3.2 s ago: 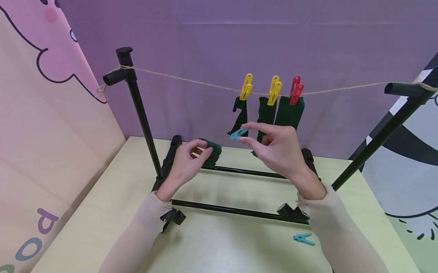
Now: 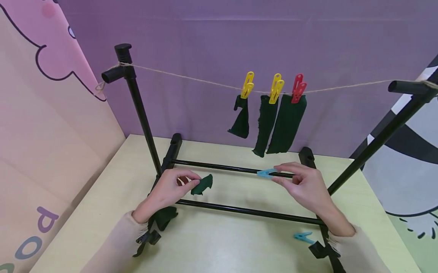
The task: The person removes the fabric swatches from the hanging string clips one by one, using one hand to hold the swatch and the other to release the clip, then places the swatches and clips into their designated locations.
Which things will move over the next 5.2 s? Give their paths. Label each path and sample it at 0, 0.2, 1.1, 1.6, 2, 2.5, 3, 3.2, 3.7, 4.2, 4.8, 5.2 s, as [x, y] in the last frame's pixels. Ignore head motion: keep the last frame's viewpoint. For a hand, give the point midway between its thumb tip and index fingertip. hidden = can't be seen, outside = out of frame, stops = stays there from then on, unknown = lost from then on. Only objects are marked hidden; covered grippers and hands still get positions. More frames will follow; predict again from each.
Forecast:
dark green fabric swatch: [203, 184] [201, 187] [197, 199] [196, 207] [194, 215] [191, 220] stops
light blue clothespin: [266, 174] [268, 176] [270, 188] [273, 199] [276, 208] [281, 222] [284, 232] stops
left hand: [209, 180] [208, 182] [205, 193] [205, 200] [202, 208] [198, 212] [193, 215] [192, 215] [193, 210] [197, 203] [200, 200] [203, 196]
right hand: [279, 173] [281, 175] [283, 187] [285, 197] [287, 205] [291, 218] [297, 226] [298, 227] [301, 213] [298, 203] [294, 197] [293, 194]

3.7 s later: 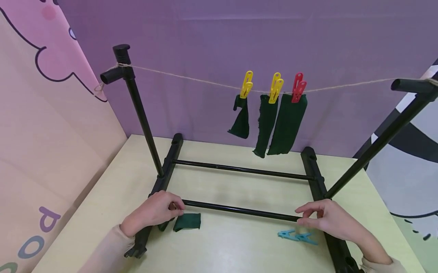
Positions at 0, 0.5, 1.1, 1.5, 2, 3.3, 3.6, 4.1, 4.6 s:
left hand: [194, 210] [197, 203] [200, 200] [203, 197] [208, 194] [222, 186] [225, 183] [229, 176] [233, 170]
right hand: [302, 214] [300, 204] [295, 198] [295, 195] [292, 187] [283, 170] [282, 165] [279, 158] [280, 149]

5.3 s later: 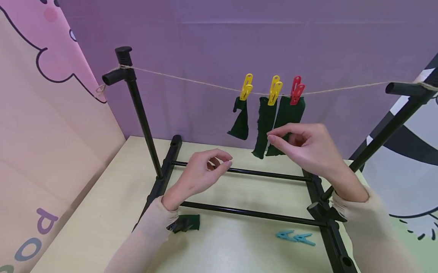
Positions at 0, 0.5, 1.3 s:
left hand: [238, 162] [240, 156] [239, 131]
right hand: [276, 140] [273, 133] [270, 106]

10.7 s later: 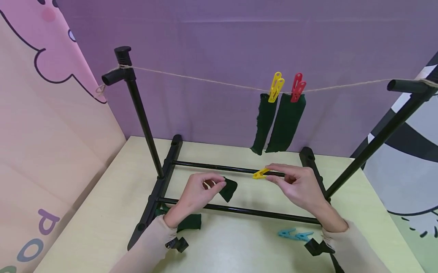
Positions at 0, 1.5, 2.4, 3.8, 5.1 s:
small dark green fabric swatch: [228, 189] [224, 203] [220, 218] [216, 225] [215, 223]
yellow clothespin: [261, 174] [271, 193] [273, 204] [273, 226] [274, 234]
left hand: [234, 182] [228, 197] [224, 214] [221, 224] [222, 209]
right hand: [274, 172] [283, 190] [283, 201] [281, 222] [290, 201]

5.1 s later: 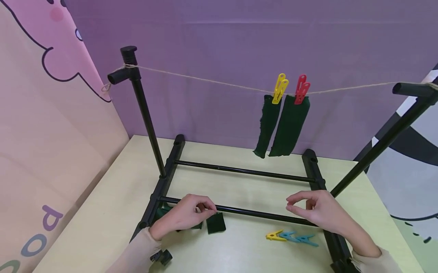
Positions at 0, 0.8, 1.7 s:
left hand: [223, 209] [230, 203] [237, 199]
right hand: [292, 203] [297, 190] [302, 176]

